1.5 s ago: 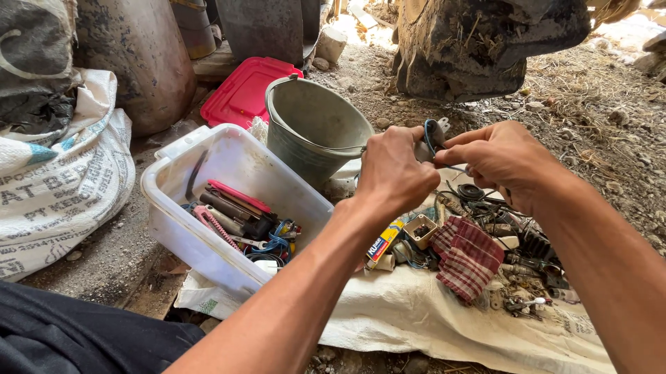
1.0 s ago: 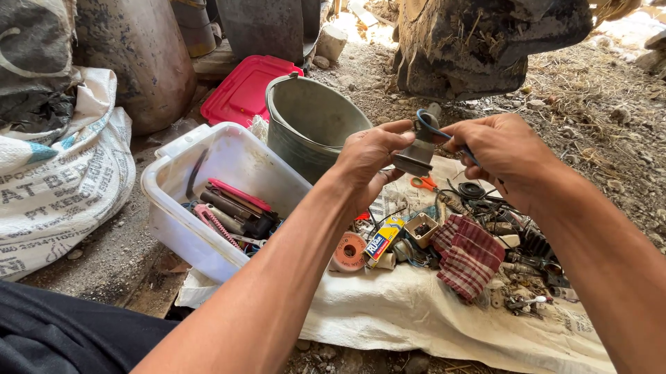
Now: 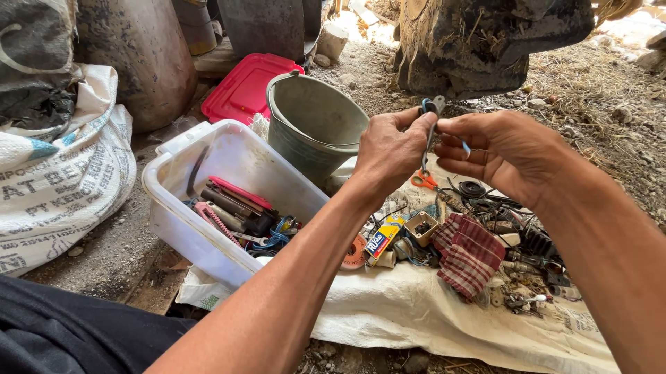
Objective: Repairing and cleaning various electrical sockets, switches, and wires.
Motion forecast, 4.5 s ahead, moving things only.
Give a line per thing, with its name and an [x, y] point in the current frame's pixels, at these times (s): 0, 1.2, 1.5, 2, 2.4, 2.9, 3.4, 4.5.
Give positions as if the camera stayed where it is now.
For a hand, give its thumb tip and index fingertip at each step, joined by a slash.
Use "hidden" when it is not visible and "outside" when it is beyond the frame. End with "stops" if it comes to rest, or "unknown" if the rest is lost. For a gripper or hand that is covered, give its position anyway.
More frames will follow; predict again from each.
gray lamp socket with blue wire: [429, 119] [421, 142] [418, 136] [415, 130] [428, 126] [418, 160] [416, 140] [391, 156]
left hand: [432, 113]/[435, 120] [428, 128]/[432, 113] [422, 104]/[430, 123] [428, 107]/[431, 107] [438, 102]/[437, 86] [415, 119]/[424, 135] [402, 102]/[415, 115] [392, 133]/[398, 143]
right hand: [447, 123]/[443, 124] [447, 136]/[446, 131] [450, 128]/[445, 129] [465, 121]/[438, 118] [456, 102]/[448, 102] [427, 140]/[431, 132] [444, 137]/[443, 131] [419, 153]/[410, 149]

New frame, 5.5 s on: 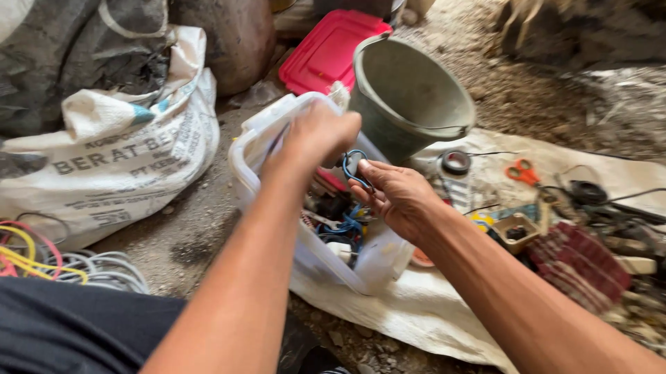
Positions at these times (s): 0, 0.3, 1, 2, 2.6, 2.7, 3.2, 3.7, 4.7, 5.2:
gray lamp socket with blue wire: [354, 167] [304, 186] [290, 205] [267, 203] [267, 203] [267, 203] [267, 203] [267, 203] [267, 203] hidden
tan square switch box: [515, 232] [515, 232] [515, 232] [515, 232] [515, 232] [515, 232] [516, 233] [507, 234] [475, 209] [454, 167]
red plaid cloth: [578, 266] [578, 266] [578, 266] [568, 315] [565, 315] [564, 315] [548, 314] [542, 314] [503, 280] [542, 258]
left hand: [346, 122]/[328, 122] [330, 112]/[330, 121] [305, 163]/[300, 172] [456, 208]/[452, 207] [465, 254]/[470, 245] [463, 265]/[470, 251] [483, 257]/[477, 243] [488, 258]/[471, 232] [467, 183]/[459, 190] [442, 134]/[457, 144]
right hand: [365, 163]/[356, 163] [335, 182]/[326, 185] [303, 217]/[313, 209] [494, 270]/[501, 246] [532, 268]/[546, 253] [526, 274]/[547, 266] [510, 280]/[502, 237] [504, 278]/[517, 231] [486, 250]/[476, 207] [555, 211]/[518, 157]

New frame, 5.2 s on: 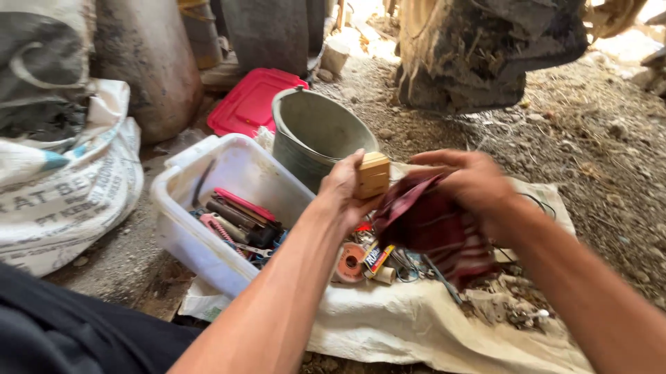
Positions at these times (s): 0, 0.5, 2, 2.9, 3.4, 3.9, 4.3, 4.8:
tan square switch box: [371, 175] [416, 157] [398, 154] [410, 153] [421, 157] [417, 143] [426, 140] [437, 136]
red plaid cloth: [434, 226] [452, 188] [400, 140] [422, 192] [427, 195] [424, 164] [414, 144] [451, 173]
left hand: [360, 150]/[373, 158] [389, 119]/[416, 141] [349, 103]/[412, 136] [367, 120]/[407, 136] [408, 117]/[413, 138] [405, 147]/[388, 119] [402, 128]/[407, 130] [449, 151]/[416, 120]
right hand: [440, 195]/[413, 161] [457, 147]/[440, 124] [417, 123]/[387, 121] [434, 133]/[405, 117] [447, 132]/[437, 138] [452, 135]/[434, 131] [439, 126]/[409, 116] [496, 119]/[452, 109]

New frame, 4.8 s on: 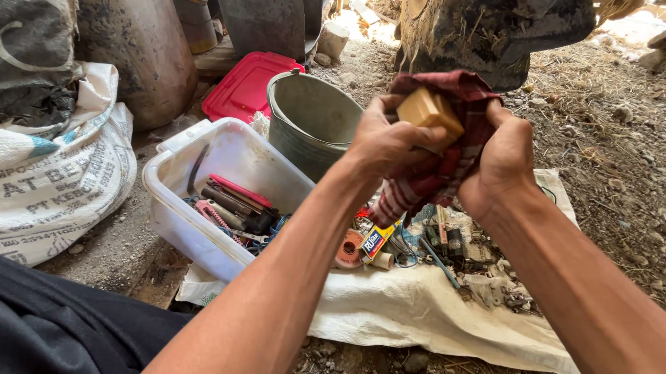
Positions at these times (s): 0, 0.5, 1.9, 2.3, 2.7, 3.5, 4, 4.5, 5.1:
tan square switch box: [429, 117] [439, 119] [450, 128] [449, 122] [428, 121] [415, 116] [425, 118] [403, 121] [417, 130]
red plaid cloth: [442, 156] [426, 165] [429, 169] [434, 168] [422, 179] [395, 189] [447, 140] [412, 162] [453, 137]
left hand: [441, 133]/[407, 101] [442, 141]/[409, 107] [442, 146]/[430, 113] [447, 151]/[429, 107] [430, 154]/[410, 113] [429, 130]/[416, 104] [430, 108]/[390, 97] [402, 114]/[389, 100] [414, 141]/[387, 117]
right hand: [490, 97]/[444, 87] [466, 145]/[434, 130] [477, 121]/[446, 102] [471, 130]/[439, 112] [451, 131]/[447, 119] [428, 154]/[401, 142] [449, 118]/[437, 108] [419, 133]/[407, 127] [455, 130]/[454, 127]

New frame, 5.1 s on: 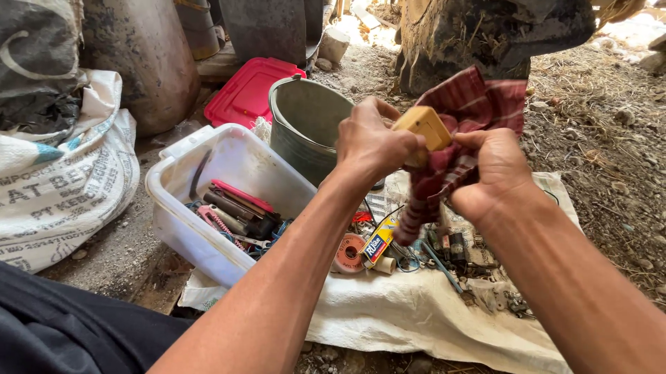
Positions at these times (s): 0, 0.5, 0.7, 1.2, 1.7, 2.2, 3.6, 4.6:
tan square switch box: [421, 133] [418, 138] [410, 134] [407, 132] [416, 133] [417, 125] [402, 126] [419, 145]
red plaid cloth: [458, 140] [448, 157] [436, 160] [428, 169] [442, 157] [439, 155] [439, 122] [440, 180]
left hand: [419, 144]/[392, 120] [413, 142]/[396, 131] [403, 140]/[387, 126] [399, 144]/[376, 133] [425, 157]/[384, 136] [416, 110]/[397, 121] [411, 117]/[386, 145] [392, 125]/[384, 150]
right hand: [460, 133]/[459, 129] [455, 133]/[447, 119] [435, 138]/[430, 129] [422, 155]/[420, 149] [435, 157]/[433, 152] [428, 157]/[428, 147] [434, 123]/[419, 135] [465, 132]/[448, 126]

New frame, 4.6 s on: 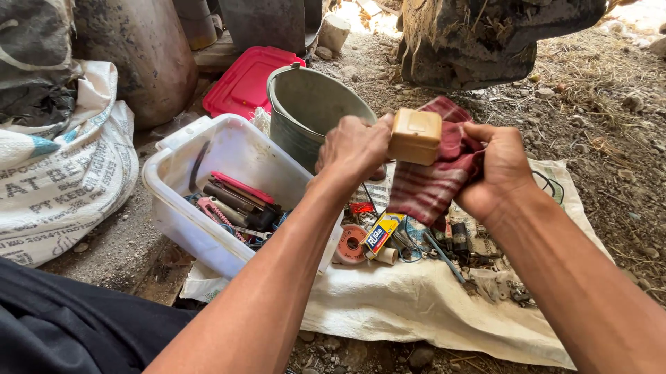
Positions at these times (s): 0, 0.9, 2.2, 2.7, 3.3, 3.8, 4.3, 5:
tan square switch box: [415, 136] [425, 143] [296, 195] [259, 181] [236, 162] [216, 146] [223, 150] [222, 168]
red plaid cloth: [437, 171] [415, 206] [473, 252] stops
left hand: [387, 116]/[379, 142] [429, 162]/[410, 147] [290, 211]/[308, 177] [248, 161]/[253, 138] [219, 147]/[221, 151] [221, 145]/[211, 136] [215, 149]/[213, 151] [307, 145]/[298, 140]
right hand: [462, 121]/[444, 115] [451, 150]/[420, 142] [315, 183]/[312, 191] [274, 185]/[277, 181] [224, 167]/[229, 165] [228, 163]/[238, 158] [234, 178]/[237, 168] [393, 175]/[395, 181]

